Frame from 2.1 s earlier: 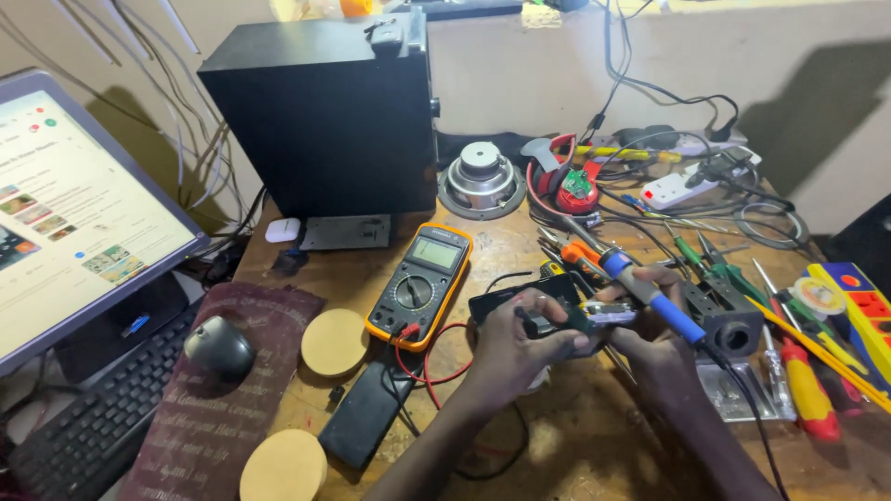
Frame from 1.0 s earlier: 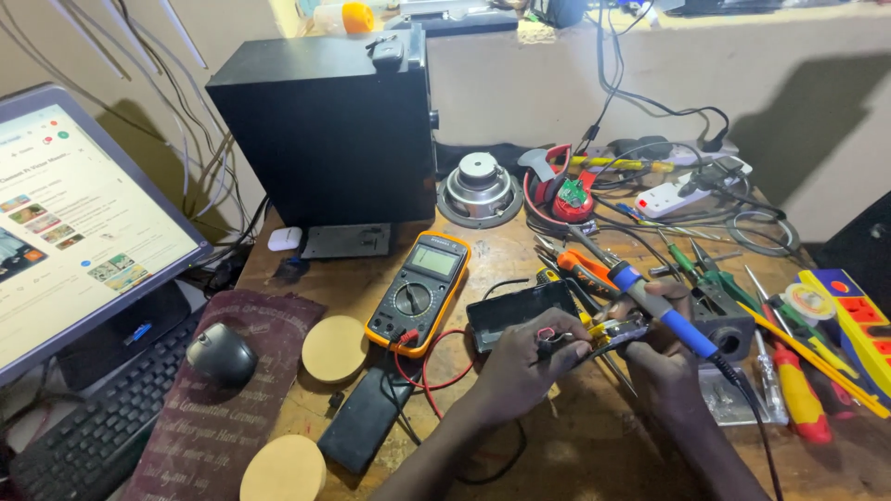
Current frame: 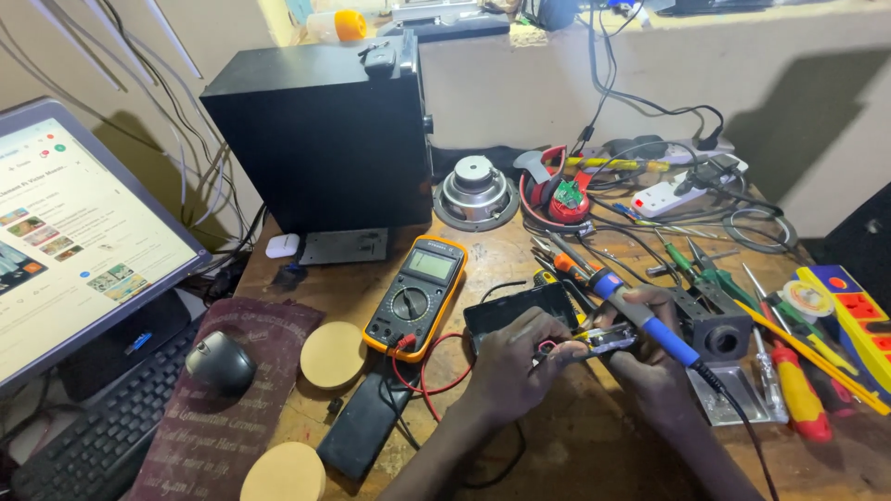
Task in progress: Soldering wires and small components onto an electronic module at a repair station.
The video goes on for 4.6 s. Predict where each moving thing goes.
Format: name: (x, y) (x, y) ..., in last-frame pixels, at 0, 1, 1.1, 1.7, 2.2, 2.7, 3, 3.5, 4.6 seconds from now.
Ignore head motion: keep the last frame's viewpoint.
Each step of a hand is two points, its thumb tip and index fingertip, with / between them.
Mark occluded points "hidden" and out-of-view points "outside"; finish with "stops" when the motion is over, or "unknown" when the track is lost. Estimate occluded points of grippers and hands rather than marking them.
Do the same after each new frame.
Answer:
blue-handled soldering iron: (629, 306) (629, 304) (619, 307) (609, 312) (611, 307) (629, 291) (629, 292) (654, 289) (651, 302)
dark battery pack with silver end: (606, 342) (604, 337) (600, 343) (591, 350) (582, 342) (572, 333) stops
thin red and black wires: (544, 348) (535, 332) (538, 333) (539, 320) (521, 312) (504, 305) (504, 296) (506, 295) (570, 318)
left hand: (581, 350)/(562, 342) (585, 350)/(564, 341) (582, 368)/(553, 327) (572, 389)/(549, 346) (554, 340)/(556, 332) (538, 314)/(527, 296) (523, 321)/(517, 298) (526, 294)/(518, 292) (569, 322)/(567, 320)
right hand: (608, 355)/(628, 300) (604, 354)/(629, 298) (606, 362)/(618, 308) (593, 369)/(608, 309) (580, 358)/(612, 307) (582, 341)/(626, 285) (586, 344)/(624, 287) (620, 327)/(651, 283) (601, 339)/(655, 303)

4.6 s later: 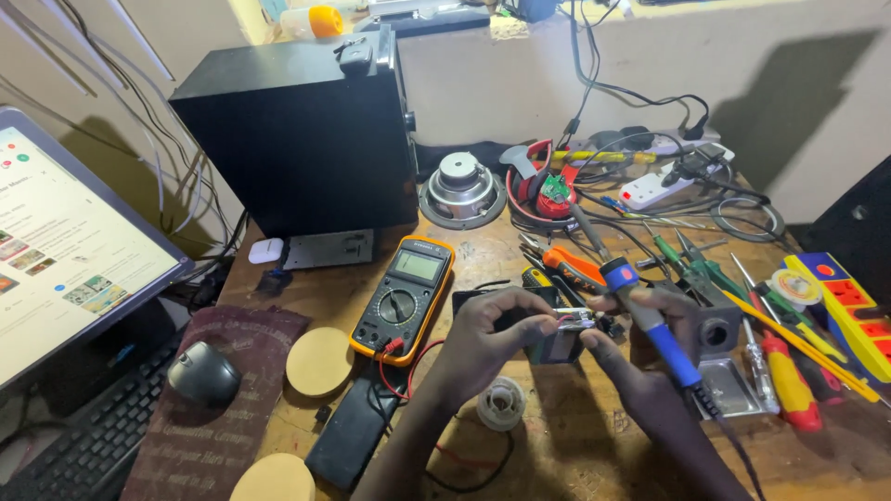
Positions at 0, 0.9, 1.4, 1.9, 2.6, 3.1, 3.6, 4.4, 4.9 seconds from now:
blue-handled soldering iron: (636, 299) (648, 316) (677, 354) (693, 341) (679, 316) (680, 319) (677, 319) (683, 321) (685, 322)
thin red and black wires: (555, 319) (524, 314) (531, 321) stops
left hand: (553, 323)/(552, 320) (529, 319)/(529, 318) (540, 341)/(536, 325) (523, 328)/(534, 325) (520, 328)/(536, 327) (522, 331)/(538, 328) (522, 326)/(536, 327) (516, 324)/(531, 321) (516, 323)/(529, 320)
right hand: (587, 338)/(640, 300) (635, 322)/(652, 314) (678, 365)/(682, 345) (696, 347)/(691, 336) (682, 317)/(670, 308) (683, 322)/(673, 312) (680, 320)/(668, 313) (688, 322)/(674, 316) (690, 324)/(678, 314)

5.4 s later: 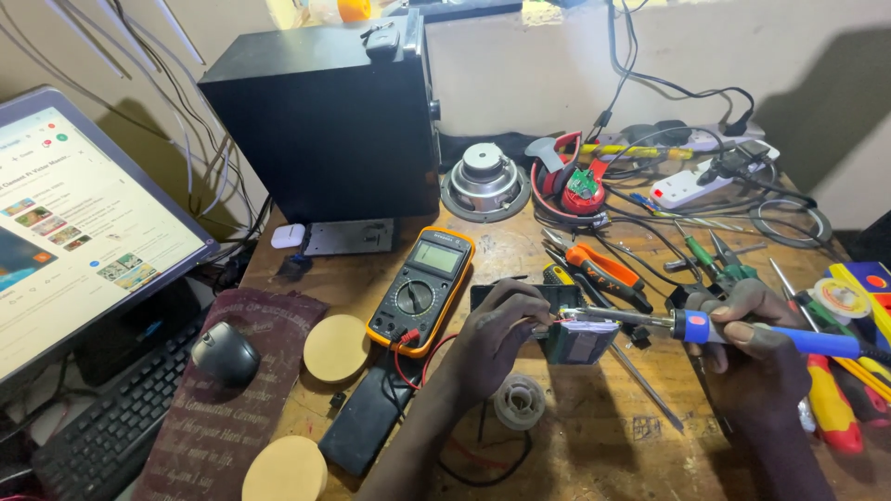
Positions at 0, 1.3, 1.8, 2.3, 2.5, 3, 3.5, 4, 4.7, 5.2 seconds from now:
blue-handled soldering iron: (727, 330) (724, 331) (722, 331) (730, 331) (733, 331) (746, 330) (746, 327) (718, 333) (718, 333) (727, 329)
left hand: (533, 320)/(547, 321) (538, 319)/(549, 320) (536, 318)/(550, 319) (537, 319)/(550, 320) (539, 320)/(549, 320) (538, 319)/(548, 320) (539, 318)/(550, 320) (540, 318)/(548, 321) (550, 326)/(563, 318) (548, 325)/(563, 317)
right hand: (735, 333)/(718, 324) (730, 332)/(717, 323) (729, 331)/(713, 323) (736, 333)/(722, 328) (739, 330)/(723, 326) (758, 328)/(742, 321) (757, 324)/(740, 321) (725, 331)/(707, 328) (724, 333)/(707, 328) (737, 328)/(718, 323)

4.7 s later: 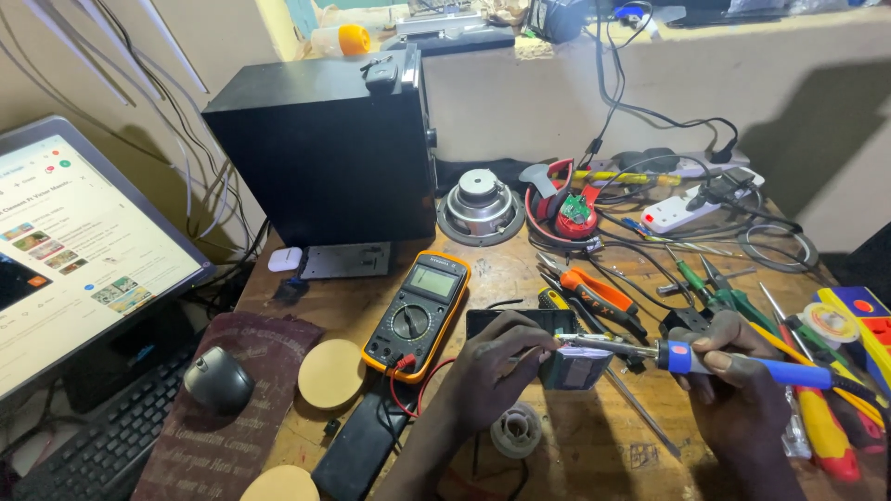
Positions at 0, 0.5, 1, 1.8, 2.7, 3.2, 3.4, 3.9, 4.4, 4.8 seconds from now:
blue-handled soldering iron: (709, 362) (717, 358) (720, 358) (767, 324) (764, 323) (763, 324) stops
right hand: (714, 362)/(698, 357) (727, 358)/(709, 352) (727, 358)/(713, 350) (785, 326)/(774, 322) (780, 323)/(775, 315) (781, 325)/(773, 317) (781, 324)/(774, 318) (779, 326)/(774, 320) (780, 325)/(773, 316) (770, 324)/(766, 314)

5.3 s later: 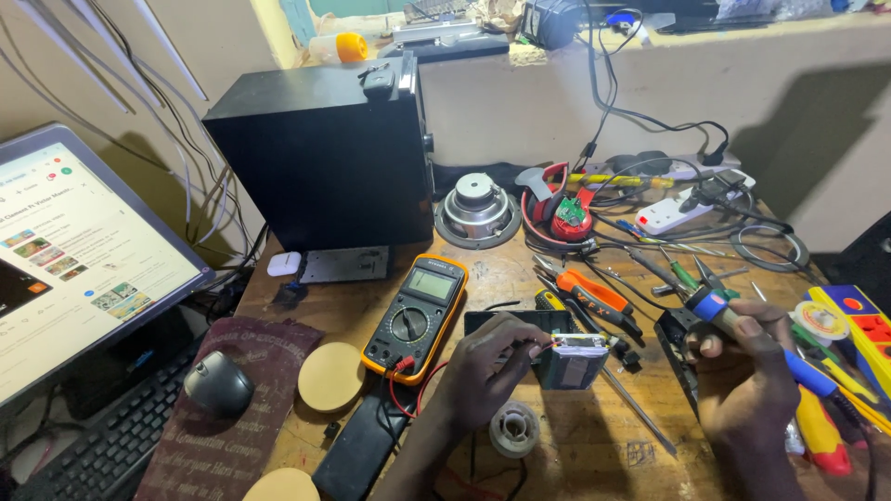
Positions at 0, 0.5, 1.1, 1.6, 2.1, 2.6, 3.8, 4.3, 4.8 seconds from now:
blue-handled soldering iron: (734, 321) (710, 345) (706, 360) (702, 346) (647, 326) (634, 351) (703, 367) (695, 382) (688, 392)
thin red and black wires: (547, 345) (549, 349) (546, 352) (548, 341) (573, 363) (576, 365) (545, 340) stops
left hand: (533, 348)/(548, 339) (543, 354)/(553, 347) (546, 360)/(546, 347) (544, 340)/(545, 346) (571, 363)/(568, 366) (570, 370)/(566, 369) (547, 345)/(532, 334) stops
right hand: (741, 321)/(740, 314) (714, 353)/(710, 340) (709, 362)/(702, 358) (704, 346)/(698, 343) (593, 377)/(650, 325) (588, 385)/(630, 356) (701, 370)/(708, 363) (693, 382)/(697, 380) (679, 392)/(693, 392)

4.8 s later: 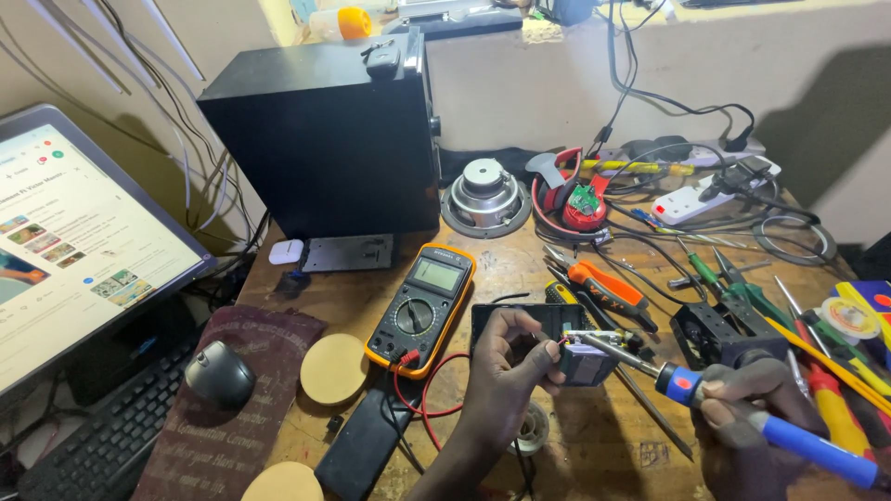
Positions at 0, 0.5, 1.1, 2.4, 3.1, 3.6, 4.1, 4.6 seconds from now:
blue-handled soldering iron: (714, 399) (713, 398) (718, 397) (741, 372) (737, 370) stops
right hand: (704, 400)/(719, 399) (704, 399)/(719, 394) (716, 399)/(723, 398) (738, 372)/(751, 373) (735, 369)/(745, 368) stops

